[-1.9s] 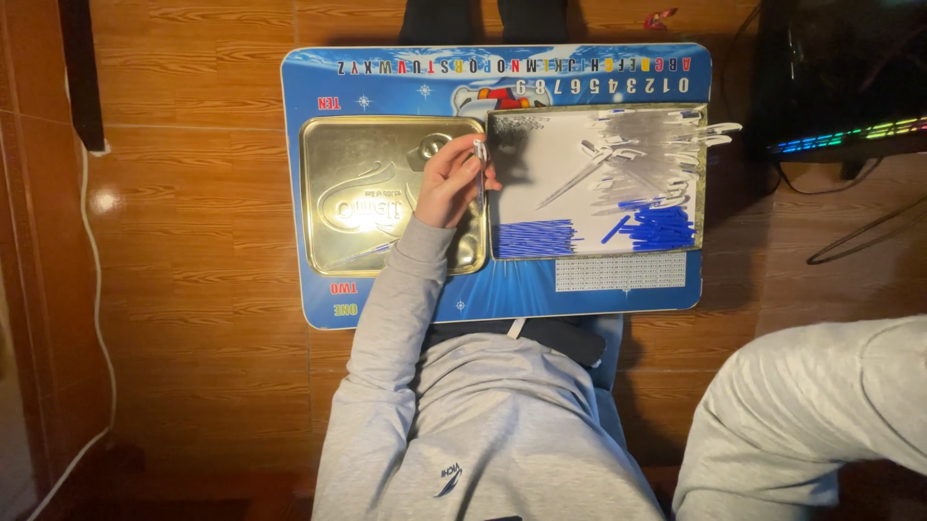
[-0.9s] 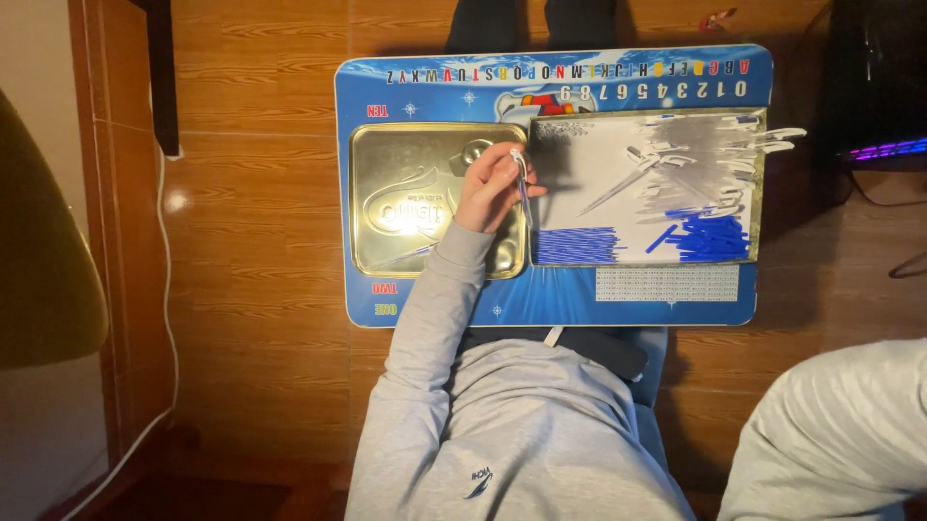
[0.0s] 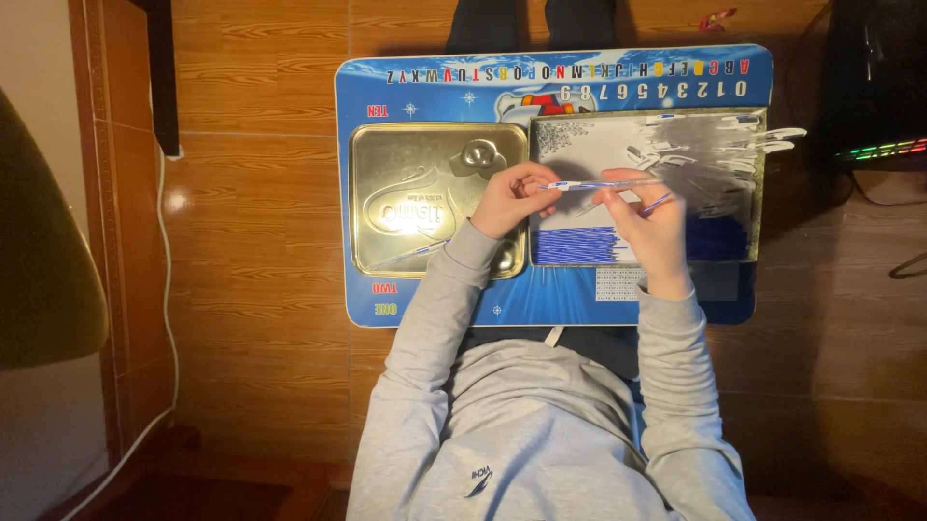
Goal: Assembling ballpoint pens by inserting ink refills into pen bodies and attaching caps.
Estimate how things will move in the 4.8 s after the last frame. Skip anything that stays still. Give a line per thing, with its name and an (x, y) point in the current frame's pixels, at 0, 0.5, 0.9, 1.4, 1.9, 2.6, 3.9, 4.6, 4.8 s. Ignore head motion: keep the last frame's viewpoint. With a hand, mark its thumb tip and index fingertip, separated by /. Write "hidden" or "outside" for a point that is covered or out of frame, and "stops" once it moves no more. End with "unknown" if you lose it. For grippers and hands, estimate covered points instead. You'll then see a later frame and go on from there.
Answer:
clear pen barrel with white clip: (603, 184) (709, 186) (772, 191) (754, 137) hidden hidden hidden hidden hidden
blue ink refill: (577, 185) (568, 173) (555, 164) (554, 163) (564, 168) hidden hidden hidden hidden
blue ink refill: (655, 205) (749, 225) (788, 226) (718, 154) (667, 152) (601, 148) hidden hidden hidden
clear pen barrel with white clip: (420, 252) (420, 252) (420, 252) (420, 252) (420, 252) (420, 252) hidden (436, 244) (446, 238)
left hand: (554, 196)/(554, 178) (549, 186)/(557, 181) (540, 174)/(555, 184) (538, 173)/(553, 183) (552, 183)/(558, 173) (567, 226)/(569, 227) (441, 225)/(423, 201) (449, 248)/(447, 234) (464, 238)/(459, 225)
right hand: (606, 195)/(605, 175) (701, 192)/(701, 178) (764, 192)/(769, 178) (728, 155)/(716, 133) (682, 155)/(675, 140) (572, 146)/(571, 150) (564, 233)/(562, 230) (568, 232)/(568, 232) (570, 228)/(571, 227)

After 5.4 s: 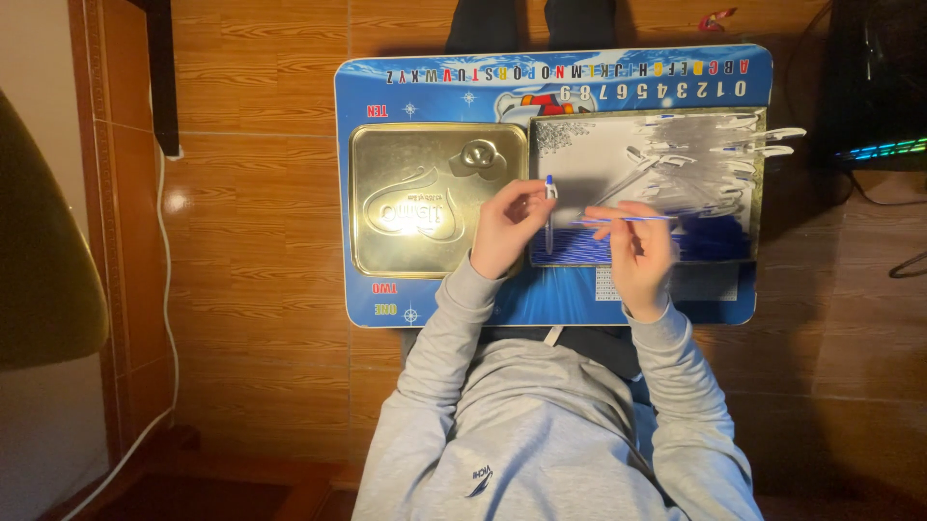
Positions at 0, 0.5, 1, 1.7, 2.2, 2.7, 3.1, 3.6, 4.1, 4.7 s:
blue ink refill: (630, 219) (618, 243) (615, 240) (635, 219) (619, 214) (695, 216) (711, 217) (709, 221) (706, 220) (611, 236)
clear pen barrel with white clip: (549, 217) (562, 224) (556, 214) (558, 233) (557, 230) (558, 225) (520, 203) (508, 205) (519, 214) (571, 219)
blue pen plunger cap: (549, 181) (538, 192) (530, 204) (568, 227) (590, 217) (645, 216) (715, 232) (706, 250) hidden hidden
left hand: (554, 206)/(549, 188) (555, 214)/(548, 195) (554, 221)/(544, 198) (575, 247)/(566, 230) (573, 232)/(561, 225) (568, 231)/(567, 220) (518, 199)/(529, 188) (499, 192)/(514, 181) (509, 197)/(516, 176) (534, 216)/(532, 205)
right hand: (616, 218)/(622, 214) (594, 228)/(603, 231) (588, 225)/(579, 223) (632, 207)/(603, 210) (590, 219)/(587, 215) (662, 207)/(655, 203) (701, 236)/(707, 215) (697, 255)/(696, 238) (687, 247)/(695, 226) (589, 245)/(590, 214)

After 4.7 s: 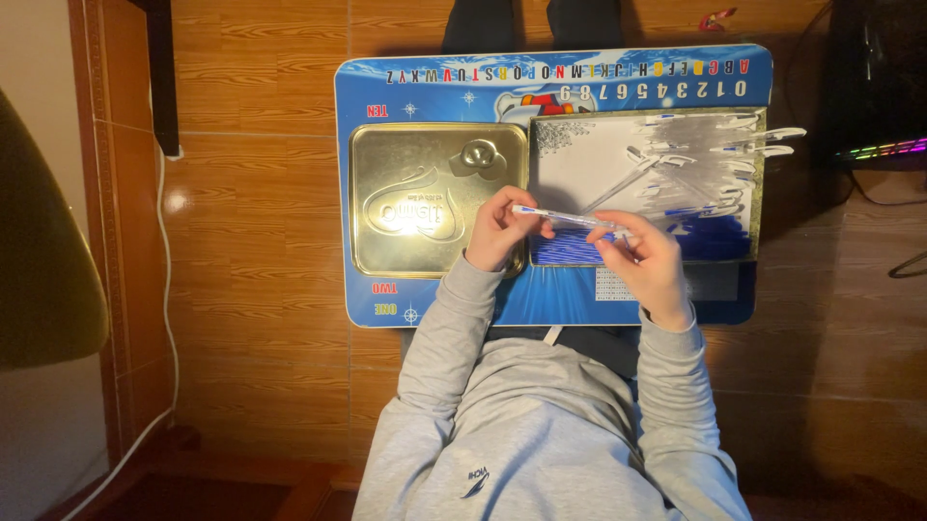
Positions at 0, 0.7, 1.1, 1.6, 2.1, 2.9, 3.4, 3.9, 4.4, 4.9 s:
blue ink refill: (614, 236) (756, 259) (737, 209) (687, 198) (686, 198) (683, 200) (598, 211) (577, 128) (569, 134) (584, 137)
clear pen barrel with white clip: (574, 219) (710, 236) (736, 190) hidden hidden hidden hidden hidden hidden hidden
blue ink refill: (547, 214) (551, 216) (546, 212) (548, 212) (549, 212) (547, 196) (552, 210) (549, 197) (543, 192) (551, 206)
left hand: (537, 215)/(535, 205) (544, 224)/(549, 218) (537, 215)/(545, 213) (538, 213)/(547, 211) (540, 214)/(548, 210) (531, 201)/(539, 198) (544, 212)/(549, 206) (535, 204)/(541, 200) (530, 199)/(535, 196) (542, 209)/(545, 206)
right hand: (592, 245)/(593, 214) (722, 240)/(722, 230) (724, 197)/(728, 178) (696, 194)/(686, 181) (687, 196)/(681, 186) (673, 192)/(668, 187) (585, 203)/(573, 194) (560, 135)/(555, 135) (548, 141)/(547, 133) (571, 136)/(563, 132)

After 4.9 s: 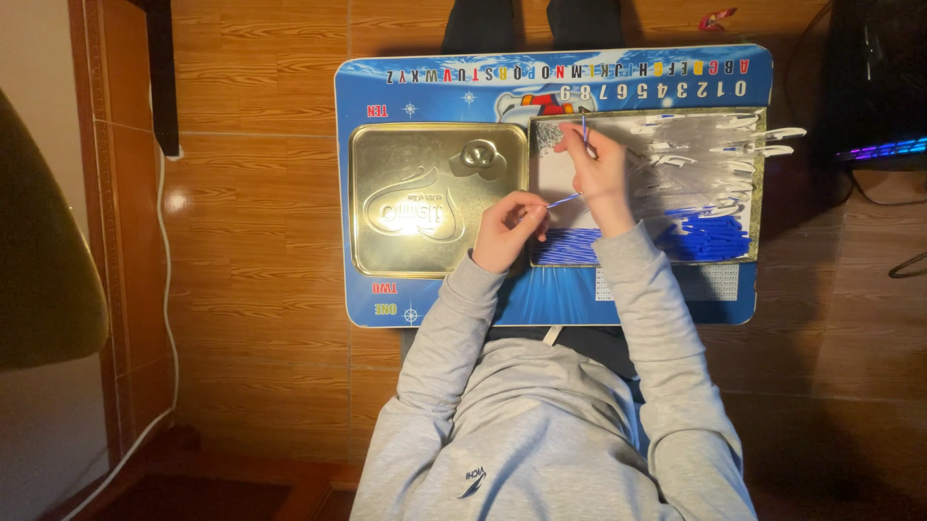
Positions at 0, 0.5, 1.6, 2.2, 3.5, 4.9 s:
blue ink refill: (585, 136) hidden (670, 212) (673, 211) hidden hidden
blue ink refill: (552, 205) hidden (577, 218) (577, 218) hidden hidden
left hand: (542, 208)/(545, 205) (577, 237)/(569, 235) (420, 205)/(396, 179) (523, 226)/(524, 192) stops
right hand: (572, 135)/(564, 131) (682, 210)/(656, 215) (657, 218)/(635, 219) (657, 216)/(636, 216) (552, 345)/(538, 328) unknown

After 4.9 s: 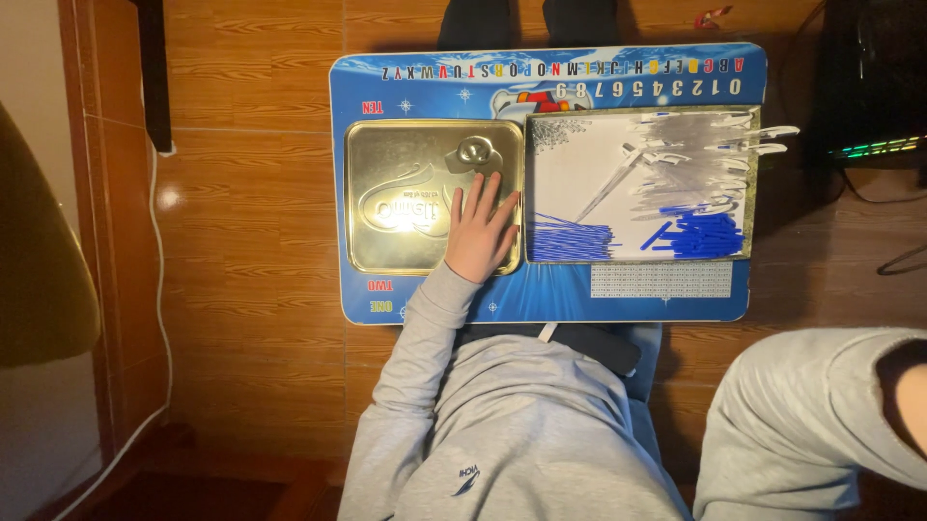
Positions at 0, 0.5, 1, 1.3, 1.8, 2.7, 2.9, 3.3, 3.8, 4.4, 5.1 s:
clear pen barrel with white clip: hidden hidden hidden hidden hidden (728, 195) (652, 191) (585, 187) (516, 176) (525, 176) (532, 181)
left hand: (516, 225)/(518, 193) (516, 223)/(519, 192) (517, 220)/(518, 187) (523, 194)/(526, 170) (536, 172)/(548, 165) (537, 177)/(550, 167) (556, 192)/(562, 180) (552, 197)/(551, 183) (526, 181)/(523, 174) (530, 184)/(527, 171) (544, 184)/(549, 163)

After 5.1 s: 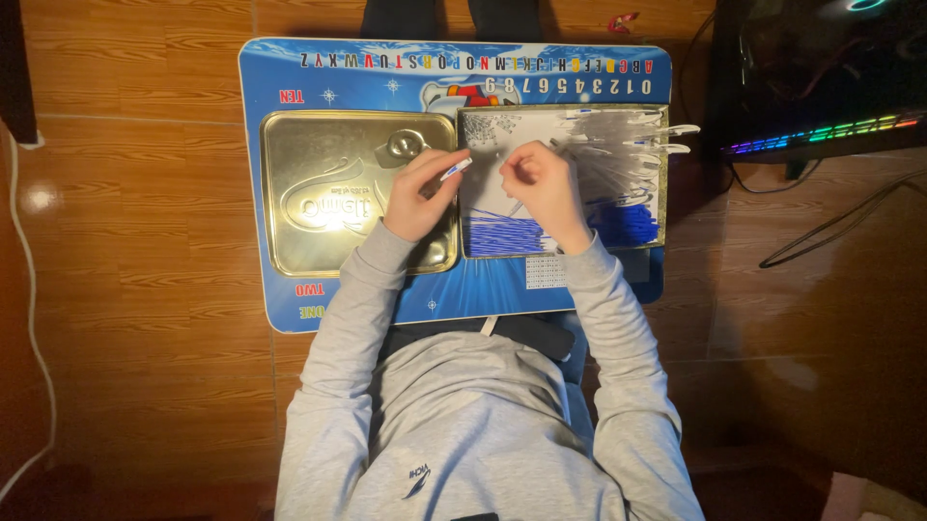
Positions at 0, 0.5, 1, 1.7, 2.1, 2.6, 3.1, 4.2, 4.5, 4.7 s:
clear pen barrel with white clip: (450, 172) (460, 188) (467, 191) (458, 185) (458, 185) (456, 183) (453, 182) (466, 204) (447, 188) (446, 187)
blue ink refill: hidden hidden hidden hidden (494, 223) (512, 195) (516, 182) (495, 197) (478, 178) (450, 186)
clear pen barrel with white tip: (543, 181) (543, 181) (543, 181) (543, 181) (539, 168) (513, 159) stops
left hand: (463, 176)/(467, 154) (475, 190)/(482, 178) (475, 192)/(484, 185) (472, 189)/(479, 178) (472, 188)/(480, 178) (471, 186)/(477, 175) (473, 183)/(476, 174) (486, 204)/(483, 202) (472, 188)/(470, 177) (472, 188)/(471, 171)
right hand: (502, 173)/(508, 167) (490, 194)/(494, 188) (494, 198)/(501, 191) (498, 224)/(499, 215) (499, 227)/(505, 225) (511, 197)/(517, 153) (520, 189)/(504, 167) (502, 193)/(498, 186) (579, 198)/(581, 193) (613, 229)/(620, 225)

